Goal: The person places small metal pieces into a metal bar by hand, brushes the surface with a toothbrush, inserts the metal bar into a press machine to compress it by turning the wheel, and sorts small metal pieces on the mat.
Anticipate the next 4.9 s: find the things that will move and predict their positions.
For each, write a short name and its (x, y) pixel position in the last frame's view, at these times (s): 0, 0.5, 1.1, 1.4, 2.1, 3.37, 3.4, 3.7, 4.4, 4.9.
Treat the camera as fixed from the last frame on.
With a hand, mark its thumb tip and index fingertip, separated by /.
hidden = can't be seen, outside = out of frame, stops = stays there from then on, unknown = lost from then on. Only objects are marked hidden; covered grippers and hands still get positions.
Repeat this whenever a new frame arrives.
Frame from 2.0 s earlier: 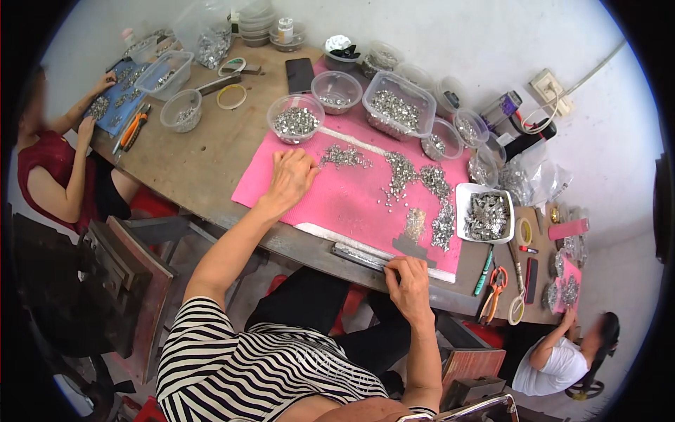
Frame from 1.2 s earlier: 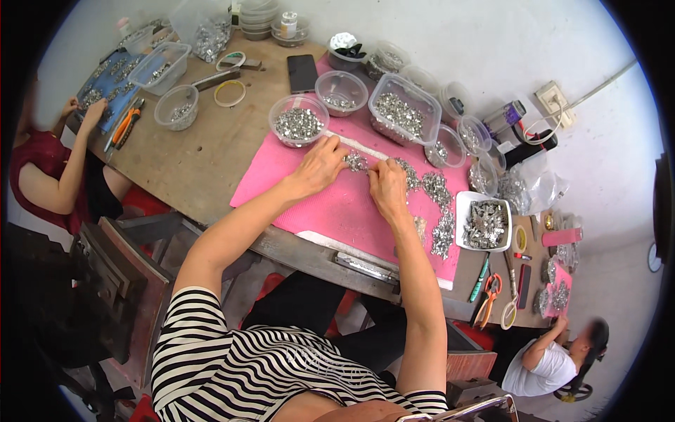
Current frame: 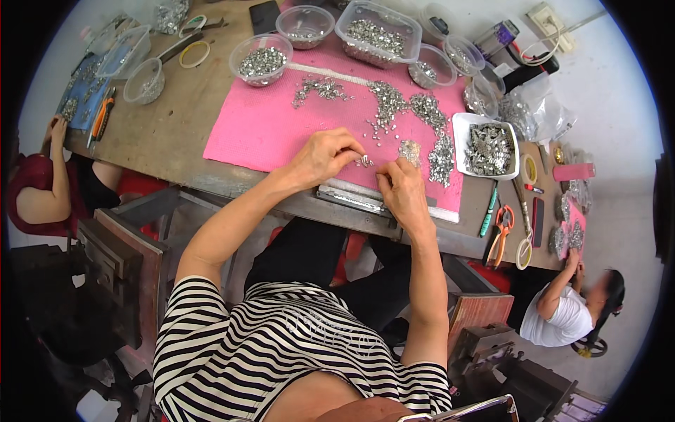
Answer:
left hand: (356, 158)/(361, 152) (353, 167)/(352, 161) (343, 165)/(344, 161) (342, 168)/(341, 163) (335, 193)/(335, 187) (343, 173)/(343, 165) (346, 167)/(345, 159) (353, 161)/(353, 156) (356, 161)/(355, 156) (353, 166)/(352, 162)
right hand: (381, 173)/(383, 168) (361, 200)/(365, 196) (352, 198)/(354, 194) (347, 202)/(348, 197) (374, 173)/(375, 169) (350, 203)/(352, 197) (349, 203)/(351, 197) (365, 187)/(365, 182) (381, 163)/(383, 160) (381, 174)/(383, 170)

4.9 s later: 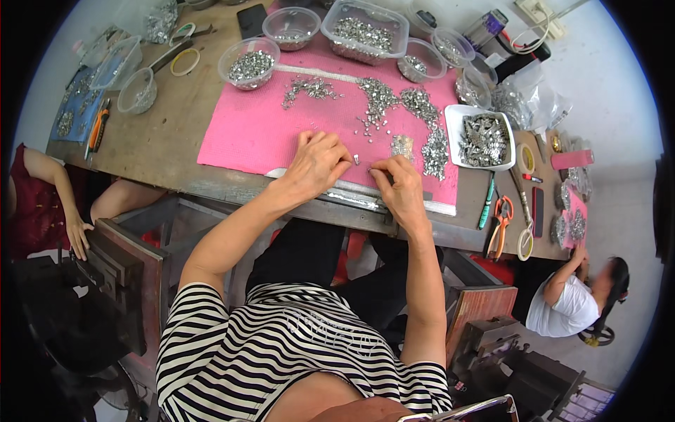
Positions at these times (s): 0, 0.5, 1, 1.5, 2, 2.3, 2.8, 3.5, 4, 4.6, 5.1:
left hand: (346, 164)/(345, 160) (336, 182)/(336, 178) (340, 195)/(338, 190) (341, 198)/(341, 193) (339, 202)/(341, 196) (352, 164)/(353, 155) (350, 166)/(349, 163) (348, 166)/(347, 161) (349, 197)/(348, 193) (349, 205)/(350, 197) (348, 204)/(351, 196)
right hand: (375, 171)/(377, 167) (360, 193)/(363, 192) (358, 197)/(360, 192) (361, 163)/(367, 161) (370, 176)/(377, 174) (370, 175)/(369, 170) (363, 200)/(367, 197) (361, 156)/(362, 151) (369, 200)/(372, 197) stops

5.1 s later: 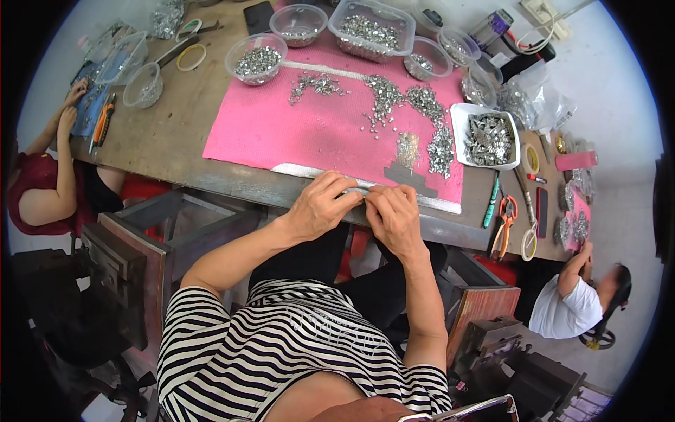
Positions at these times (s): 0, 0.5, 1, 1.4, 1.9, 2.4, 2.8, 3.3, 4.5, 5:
long grooved metal bar: (356, 193) (344, 198) (351, 196) (365, 197) (368, 199) (370, 202) (371, 204) (387, 205) (403, 209) (384, 207)
left hand: (353, 202)/(357, 194) (330, 142)/(329, 135) (346, 93)/(346, 91) (353, 116)/(360, 110) (372, 153)/(370, 147) (371, 146)/(371, 143) (369, 149)/(368, 145) (361, 180)/(362, 178) (352, 204)/(359, 195) (322, 199)/(323, 169)
right hand: (372, 200)/(373, 197) (374, 205)/(375, 200) (387, 201)/(386, 195) (404, 200)/(406, 194) (404, 197)/(404, 192) unknown

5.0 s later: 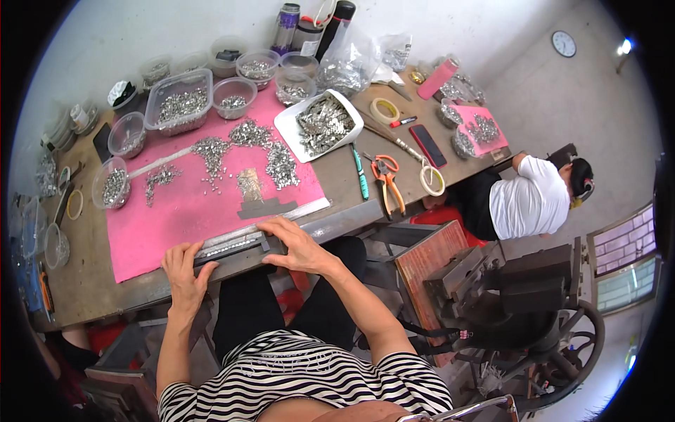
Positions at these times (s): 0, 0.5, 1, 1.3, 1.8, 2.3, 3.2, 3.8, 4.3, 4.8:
long grooved metal bar: (230, 249) (240, 244) (300, 313) (308, 314) (306, 316) (307, 313) stops
teal toothbrush: (360, 172) (360, 167) (261, 228) (236, 243) (210, 276) (211, 214) (184, 226) (188, 253) (184, 294) (191, 268)
left hand: (214, 266)/(198, 242) (235, 255)/(229, 238) (297, 320)/(296, 308) (304, 318)/(306, 303) (303, 320)/(302, 309) stops
right hand: (266, 257)/(259, 225) (361, 178)/(367, 167) (282, 249)/(273, 232) (247, 268)/(242, 249) (228, 282)/(215, 275) (228, 230)/(218, 219) (199, 244)/(190, 234) (202, 258)/(192, 251) (206, 290)/(194, 283) (200, 265)/(193, 259)

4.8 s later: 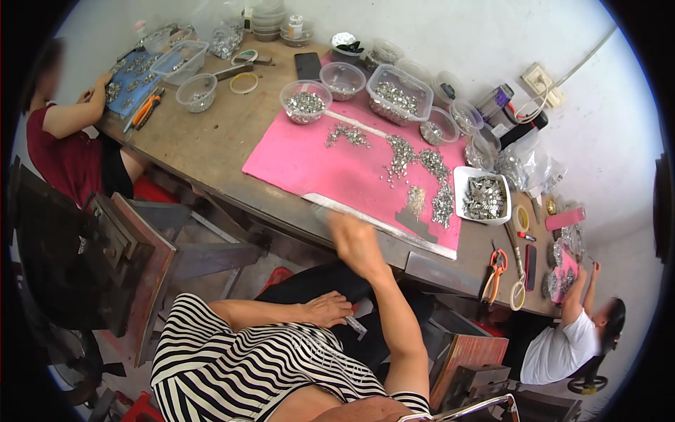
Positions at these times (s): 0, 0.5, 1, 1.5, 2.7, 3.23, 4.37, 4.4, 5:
long grooved metal bar: (351, 321) (350, 320) (352, 322) (351, 321) (352, 316) (347, 310) (329, 303) stops
teal toothbrush: (327, 218) (365, 197) (358, 221) (301, 240) (306, 157) (245, 205) (328, 220) (346, 214) (380, 202)
left hand: (343, 324)/(350, 315) (342, 323)/(350, 314) (343, 324)/(350, 316) (346, 321)/(353, 313) (344, 320)/(350, 310) (344, 314)/(351, 303) (322, 306)/(327, 296) stops
right hand: (334, 223)/(331, 213) (350, 225)/(348, 214) (366, 236)/(367, 223) (325, 251)/(320, 237) (301, 187)/(299, 178) (269, 226)/(265, 212) (345, 241)/(344, 227) (355, 237)/(356, 223) (385, 223)/(387, 212)

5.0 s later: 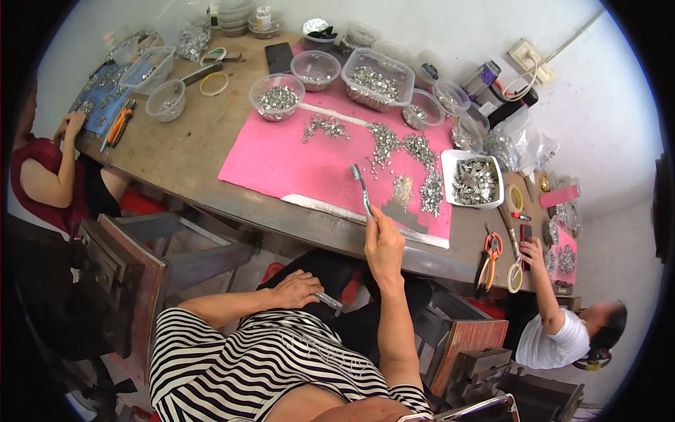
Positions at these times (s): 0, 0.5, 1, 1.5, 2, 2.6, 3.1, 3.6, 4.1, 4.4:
long grooved metal bar: (323, 298) (324, 297) (324, 298) (324, 298) (323, 298) (327, 301) (322, 314) (318, 326) (318, 324) (325, 329)
teal toothbrush: (365, 195) (380, 182) (357, 181) (335, 167) (367, 226) (383, 239) (229, 268) (362, 243) (339, 249) (347, 249)
left hand: (316, 303)/(321, 292) (316, 302)/(321, 290) (316, 302)/(321, 291) (317, 301)/(322, 291) (316, 301)/(321, 291) (319, 306)/(324, 294) (310, 310)/(320, 300) (308, 326)/(315, 319) (307, 323)/(314, 316) (313, 326)/(322, 319)
right hand: (371, 217)/(373, 205) (385, 202)/(386, 190) (359, 200)/(360, 190) (335, 186)/(333, 177) (373, 246)/(376, 233) (381, 265)/(387, 251) (260, 290)/(253, 276) (372, 264)/(374, 255) (342, 275)/(348, 266) (345, 275)/(351, 265)

